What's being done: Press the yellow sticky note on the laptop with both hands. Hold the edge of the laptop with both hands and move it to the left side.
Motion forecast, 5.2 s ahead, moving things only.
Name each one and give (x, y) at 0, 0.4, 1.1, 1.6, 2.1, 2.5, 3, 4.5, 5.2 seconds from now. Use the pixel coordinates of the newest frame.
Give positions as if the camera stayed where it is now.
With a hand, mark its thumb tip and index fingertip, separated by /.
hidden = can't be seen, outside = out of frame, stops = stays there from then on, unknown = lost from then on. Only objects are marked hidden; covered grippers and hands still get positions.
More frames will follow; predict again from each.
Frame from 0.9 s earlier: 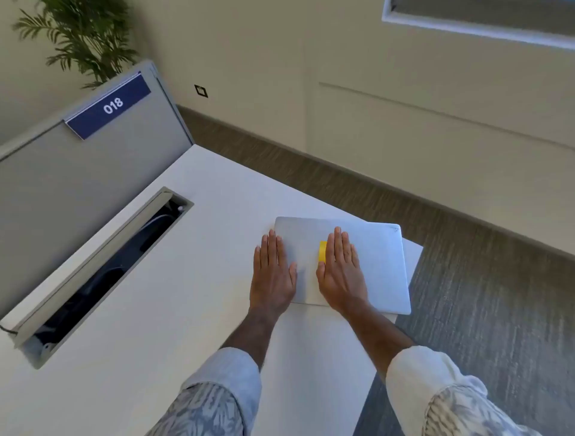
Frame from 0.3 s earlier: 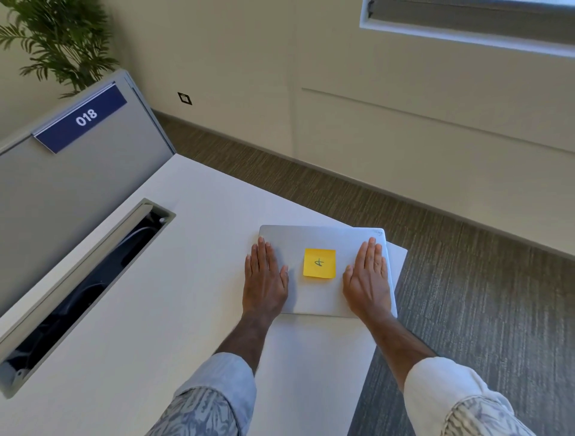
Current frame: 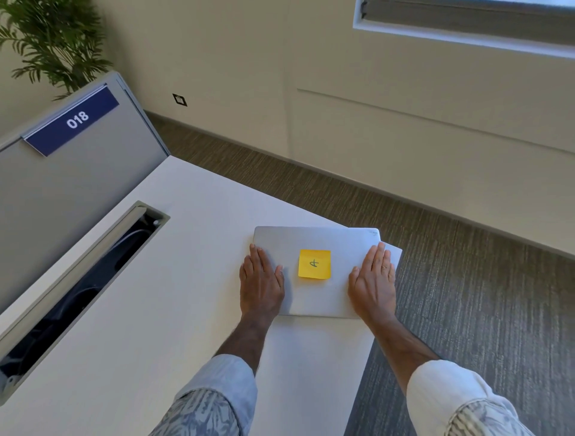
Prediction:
silver laptop with yellow sticky note: (319, 271) (319, 271) (312, 276) (270, 311) (182, 395) outside outside outside outside
left hand: (277, 268)/(258, 255) (272, 262)/(256, 260) (261, 249)/(241, 262) (206, 282)/(189, 297) (93, 389)/(81, 411) outside outside outside outside
right hand: (360, 269)/(377, 251) (363, 272)/(382, 260) (361, 276)/(377, 265) (324, 307)/(339, 295) (245, 370)/(262, 348) (174, 421)/(193, 392) outside/(149, 430) outside/(149, 426) outside/(152, 427)

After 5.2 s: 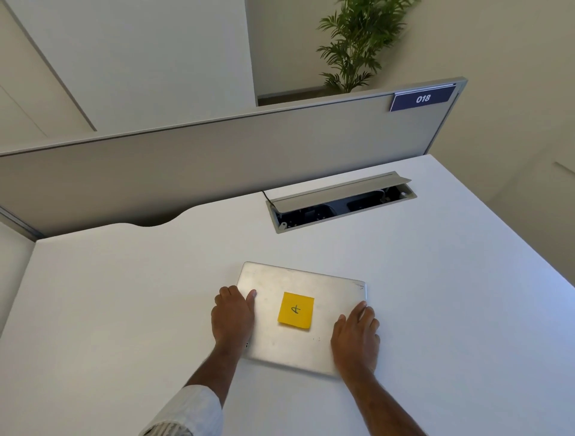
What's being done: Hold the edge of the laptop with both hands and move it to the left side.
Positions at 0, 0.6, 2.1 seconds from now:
silver laptop with yellow sticky note: (300, 316) (285, 317) (277, 316)
left hand: (252, 298)/(234, 305) (235, 309)/(218, 322) (226, 321)/(211, 337)
right hand: (341, 330)/(363, 319) (327, 317)/(345, 302) (316, 300)/(332, 284)

